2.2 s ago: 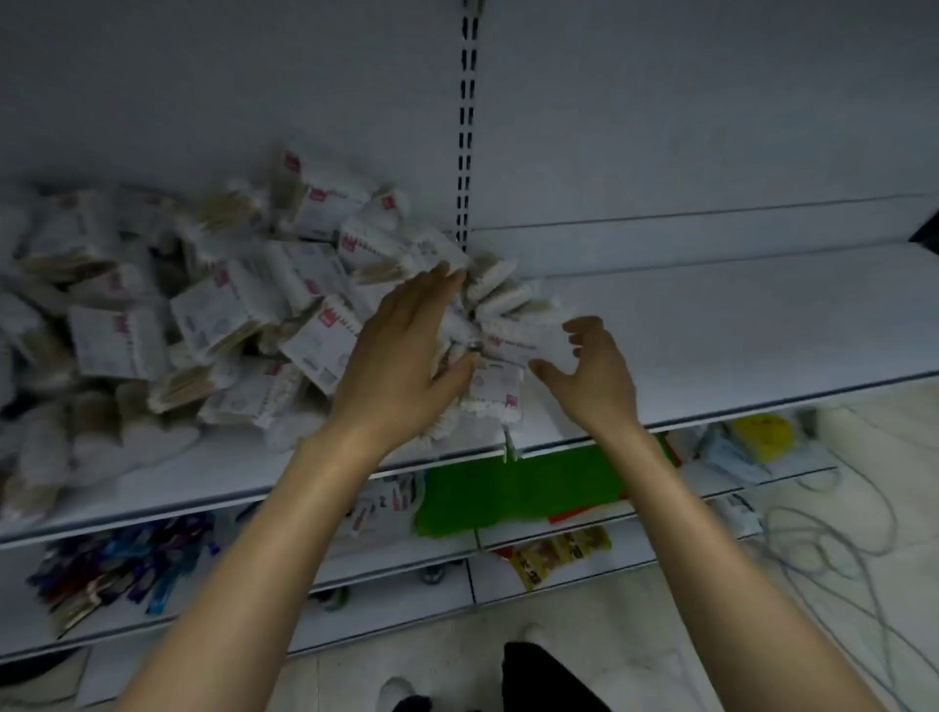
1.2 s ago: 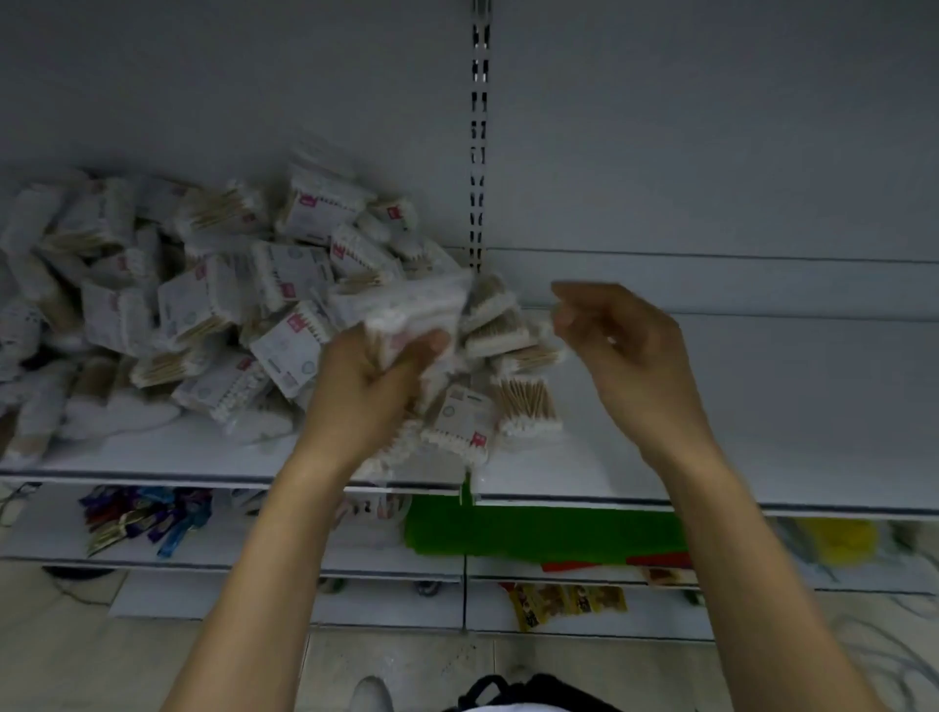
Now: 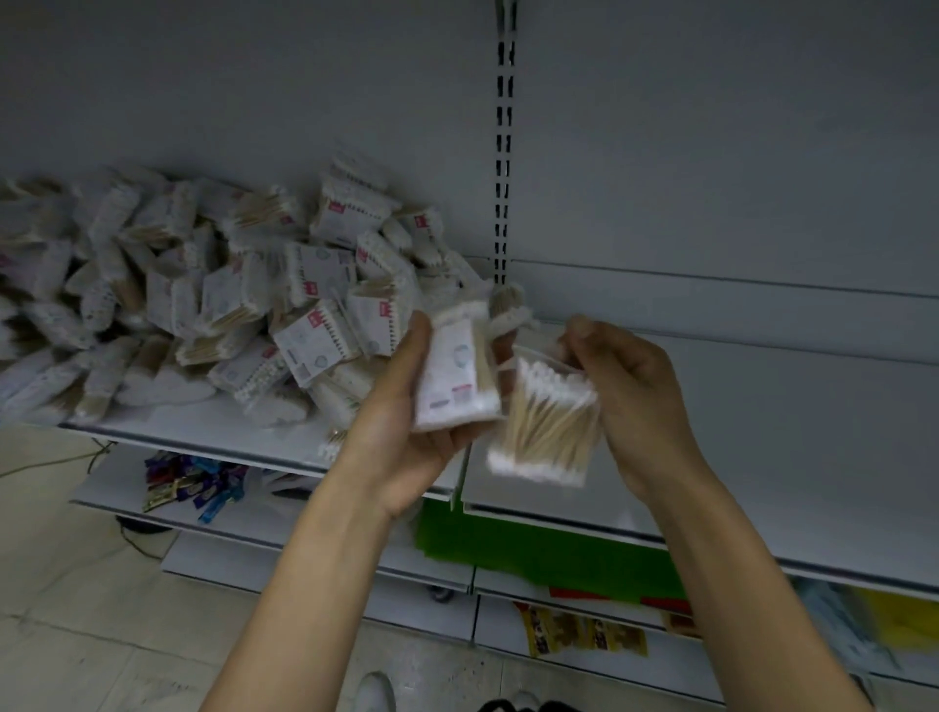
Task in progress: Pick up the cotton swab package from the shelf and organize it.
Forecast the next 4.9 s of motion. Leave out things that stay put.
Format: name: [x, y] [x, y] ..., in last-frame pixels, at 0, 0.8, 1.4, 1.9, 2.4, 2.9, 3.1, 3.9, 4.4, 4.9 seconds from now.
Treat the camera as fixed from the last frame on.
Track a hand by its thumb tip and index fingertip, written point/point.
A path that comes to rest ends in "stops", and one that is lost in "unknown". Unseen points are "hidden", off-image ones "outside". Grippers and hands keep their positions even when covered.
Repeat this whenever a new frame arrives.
cotton swab package: [455, 373] [405, 376] [400, 388] [336, 362] [232, 324] [315, 346] [364, 368] [396, 445] [313, 386] [319, 357]
cotton swab package: [544, 418] [441, 358] [443, 375] [372, 347] [254, 294] [338, 322] [392, 347] [429, 414] [344, 360] [351, 335]
cotton swab package: hidden [534, 422] [530, 419] [449, 346] [330, 291] [393, 315] [434, 339] [458, 401] [387, 350] [400, 337]
cotton swab package: [506, 301] [506, 301] hidden hidden [482, 315] [537, 309] [563, 311] [465, 373] [395, 343] [397, 318]
cotton swab package: [511, 348] [511, 348] [511, 348] [511, 348] [511, 348] [511, 348] [511, 348] [504, 360] [500, 367] [575, 295]
left hand: [427, 320]/[494, 330] [412, 335]/[444, 325] [409, 363]/[451, 348] [316, 341]/[391, 335] [182, 279]/[297, 265] [282, 308]/[371, 284] [342, 334]/[413, 308] [362, 407]/[425, 354] [283, 359]/[369, 321] [290, 309]/[375, 295]
right hand: [571, 319]/[559, 364] [498, 434]/[527, 419] [560, 349]/[540, 412] [506, 238]/[470, 280] [480, 334]/[510, 295] [550, 283]/[553, 279] [571, 321]/[569, 321] [470, 359]/[454, 383] [515, 380]/[515, 338] [605, 267]/[596, 282]

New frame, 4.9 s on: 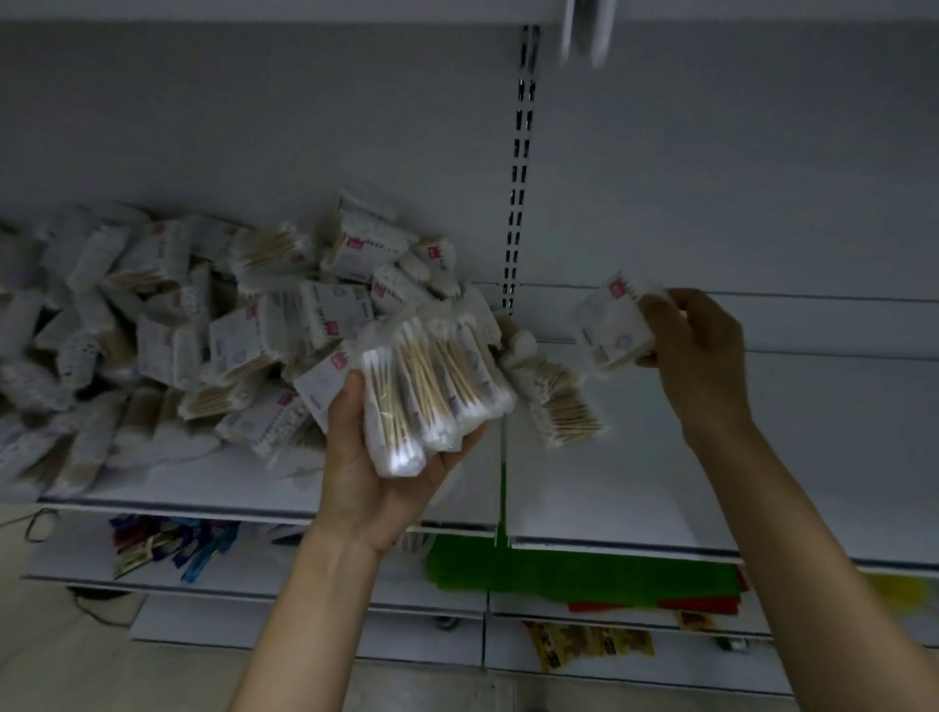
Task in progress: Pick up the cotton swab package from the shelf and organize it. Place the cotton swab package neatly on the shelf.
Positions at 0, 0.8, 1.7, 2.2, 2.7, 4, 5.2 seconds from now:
cotton swab package: [387, 411] [440, 453] [390, 454] [445, 487] [518, 530] outside outside
cotton swab package: [427, 388] [478, 425] [426, 416] [488, 459] [572, 519] outside outside
cotton swab package: [459, 380] [519, 415] [472, 397] [535, 446] [623, 515] outside outside
cotton swab package: [489, 370] [545, 423] [515, 422] [576, 470] [663, 539] outside outside
cotton swab package: [616, 323] [575, 413] hidden hidden hidden hidden hidden
cotton swab package: [566, 418] hidden [584, 448] [578, 443] [673, 535] outside outside
left hand: [368, 368]/[434, 340] [433, 395]/[512, 389] [382, 410]/[489, 381] unknown
right hand: [650, 297]/[637, 310] [590, 337]/[560, 358] [583, 456]/[574, 419] [603, 460]/[613, 407] [666, 505]/[689, 462] outside outside

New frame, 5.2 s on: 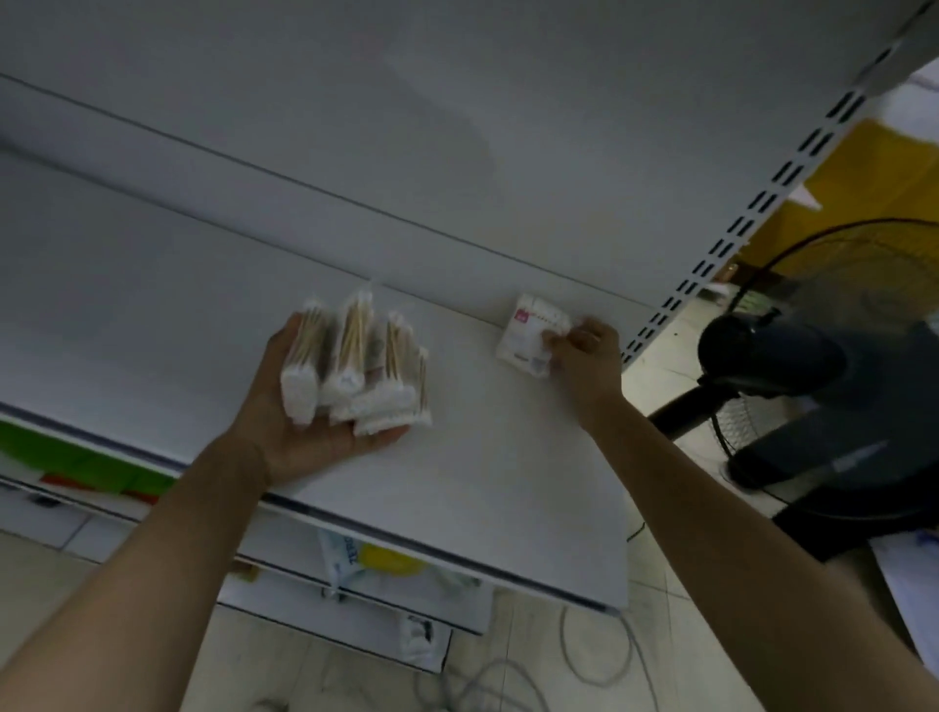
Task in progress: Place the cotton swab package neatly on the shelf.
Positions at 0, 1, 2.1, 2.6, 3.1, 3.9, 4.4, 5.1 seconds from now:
cotton swab package: [304, 364] [307, 364] [339, 370] [347, 383] [332, 376] [346, 375] [345, 385] [346, 394]
cotton swab package: [349, 348] [359, 356] [394, 360] [405, 373] [385, 370] [395, 370] [401, 346] [411, 358]
cotton swab package: [387, 370] [395, 381] [423, 390] [430, 398] [393, 412] [415, 370] [409, 422] [436, 429]
cotton swab package: [408, 401] [415, 407] [405, 419] [419, 428] [424, 380] [485, 344] [528, 348] [537, 329]
cotton swab package: hidden hidden [533, 339] [527, 335] [537, 313] stops
cotton swab package: [533, 336] [527, 320] [539, 294] stops
left hand: [331, 330]/[439, 362] [338, 341]/[441, 372] [342, 342]/[423, 361] [359, 357]/[420, 378] [334, 352]/[401, 351] [350, 347]/[409, 355] [357, 366]/[412, 362] [349, 376]/[415, 362]
right hand: [549, 339]/[574, 323] [550, 324]/[564, 321] [549, 340]/[552, 333] [543, 349]/[563, 325] [399, 373]/[409, 351] [487, 350]/[487, 361] [539, 359]/[553, 367] [427, 453]/[449, 440]

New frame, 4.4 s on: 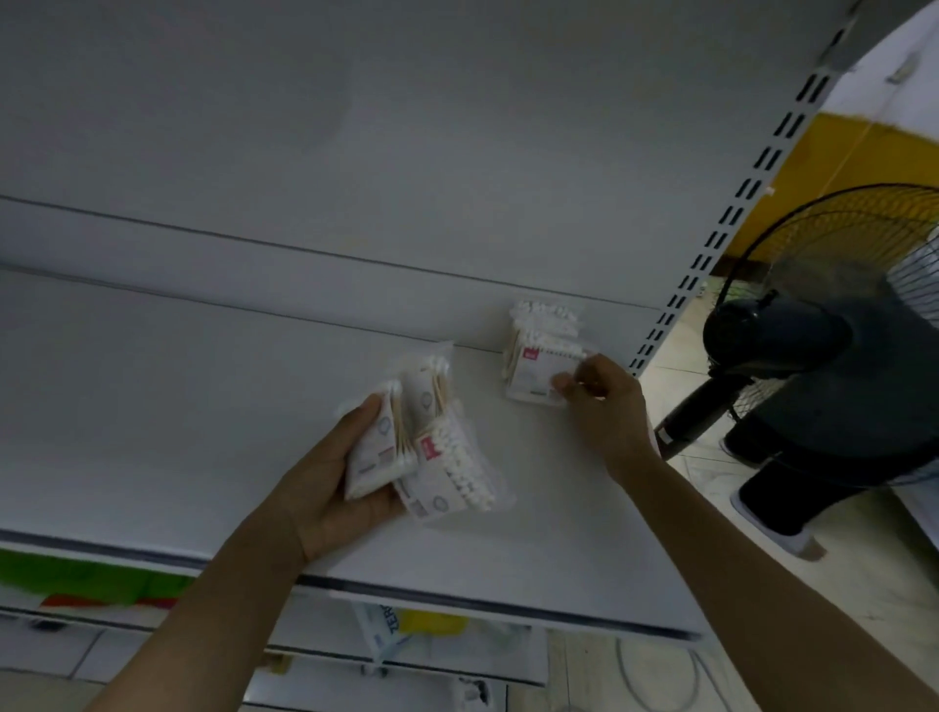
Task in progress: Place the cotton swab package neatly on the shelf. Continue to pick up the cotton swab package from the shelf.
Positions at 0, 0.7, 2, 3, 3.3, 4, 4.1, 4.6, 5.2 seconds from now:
cotton swab package: [377, 440] [380, 448] [373, 458] [433, 447] [529, 454] [549, 429] stops
cotton swab package: [425, 389] [438, 399] [445, 412] [561, 392] [561, 392] [561, 392] [561, 392] [561, 392] hidden
cotton swab package: [448, 467] [472, 469] [552, 366] [552, 366] [552, 366] [552, 366] [552, 366] [552, 366] hidden
cotton swab package: [544, 368] [552, 348] [552, 348] [552, 348] [552, 348] [552, 348] [552, 348] [552, 348] hidden
left hand: [390, 418]/[437, 403] [384, 430]/[440, 403] [384, 438]/[425, 409] [439, 458]/[442, 425] [545, 471]/[525, 421] [528, 450]/[500, 408] [528, 449]/[502, 406] [506, 476]/[450, 382] outside
right hand: [557, 378]/[573, 383] [468, 496]/[488, 478] [484, 407]/[479, 417] [580, 430]/[605, 411] [548, 471]/[556, 465] [554, 449]/[574, 423] [556, 450]/[572, 421] [595, 436]/[618, 407] outside

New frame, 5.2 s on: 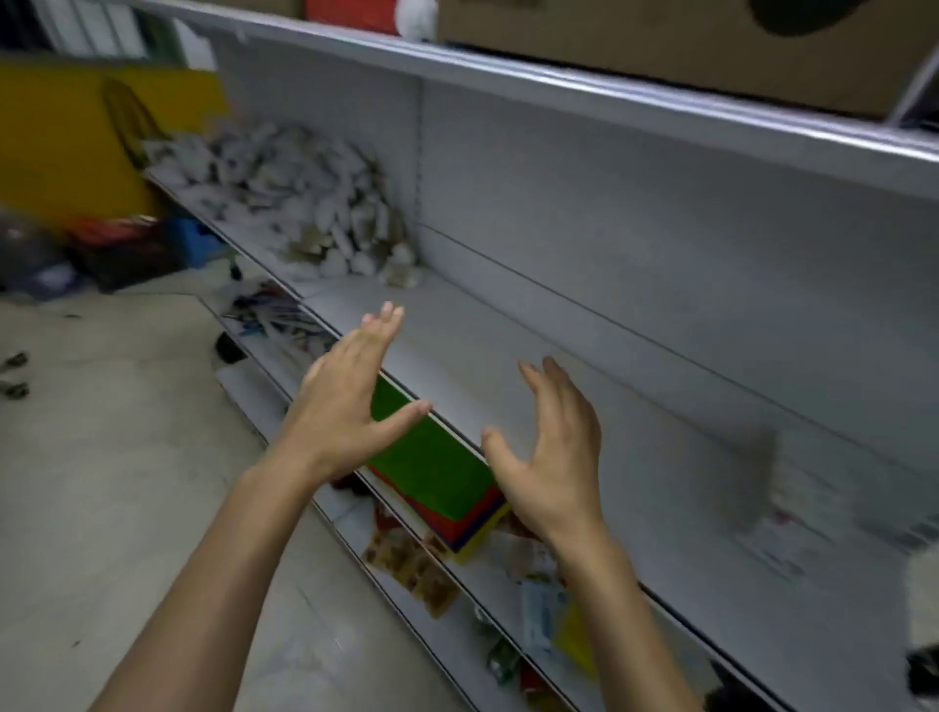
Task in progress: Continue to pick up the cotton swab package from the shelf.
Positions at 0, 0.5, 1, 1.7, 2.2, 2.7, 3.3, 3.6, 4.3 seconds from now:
cotton swab package: hidden [407, 281] [407, 281] [374, 284] [311, 229] [338, 239] [294, 233] [298, 236] [290, 238]
cotton swab package: hidden hidden hidden hidden [374, 218] [341, 198] [270, 184] [270, 188] [246, 188]
cotton swab package: hidden hidden hidden [330, 210] [330, 210] [329, 209] [328, 207] [329, 196] [282, 201]
left hand: [431, 402]/[401, 305] [239, 289]/[235, 218] [280, 294]/[295, 252] [335, 235]/[348, 243] [273, 187]/[283, 183] [298, 196]/[301, 183] [256, 185]/[265, 179] [252, 188]/[271, 188] [217, 172]/[270, 196]
right hand: [485, 428]/[519, 357] [291, 329]/[334, 292] [362, 274]/[406, 254] [347, 207]/[342, 228] [363, 229]/[375, 218] [350, 193]/[353, 179] [322, 214]/[337, 221] [331, 201]/[337, 202] [291, 190]/[287, 200]

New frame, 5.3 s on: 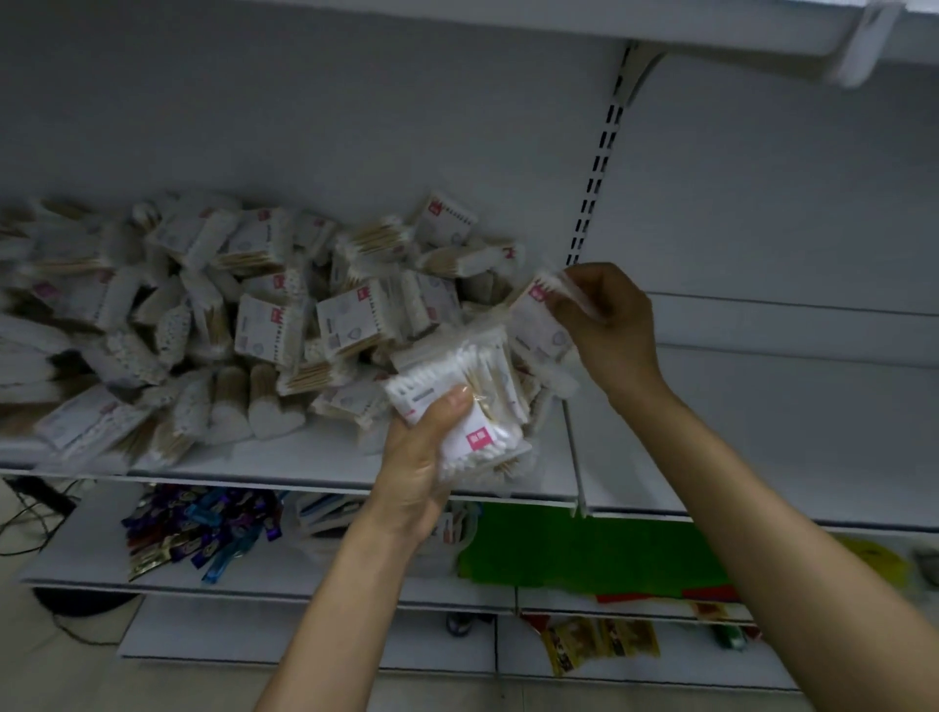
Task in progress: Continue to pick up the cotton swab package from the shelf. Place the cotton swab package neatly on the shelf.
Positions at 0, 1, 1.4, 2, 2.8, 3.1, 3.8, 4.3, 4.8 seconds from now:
cotton swab package: [453, 414] outside outside outside outside outside outside outside outside
cotton swab package: [493, 382] outside outside outside outside outside outside outside outside
cotton swab package: [512, 379] hidden hidden hidden outside outside outside outside outside
cotton swab package: [543, 317] outside outside outside outside stops
left hand: [479, 390]/[468, 363] outside outside outside outside outside outside outside outside
right hand: [552, 296]/[560, 284] outside outside outside outside outside outside outside outside

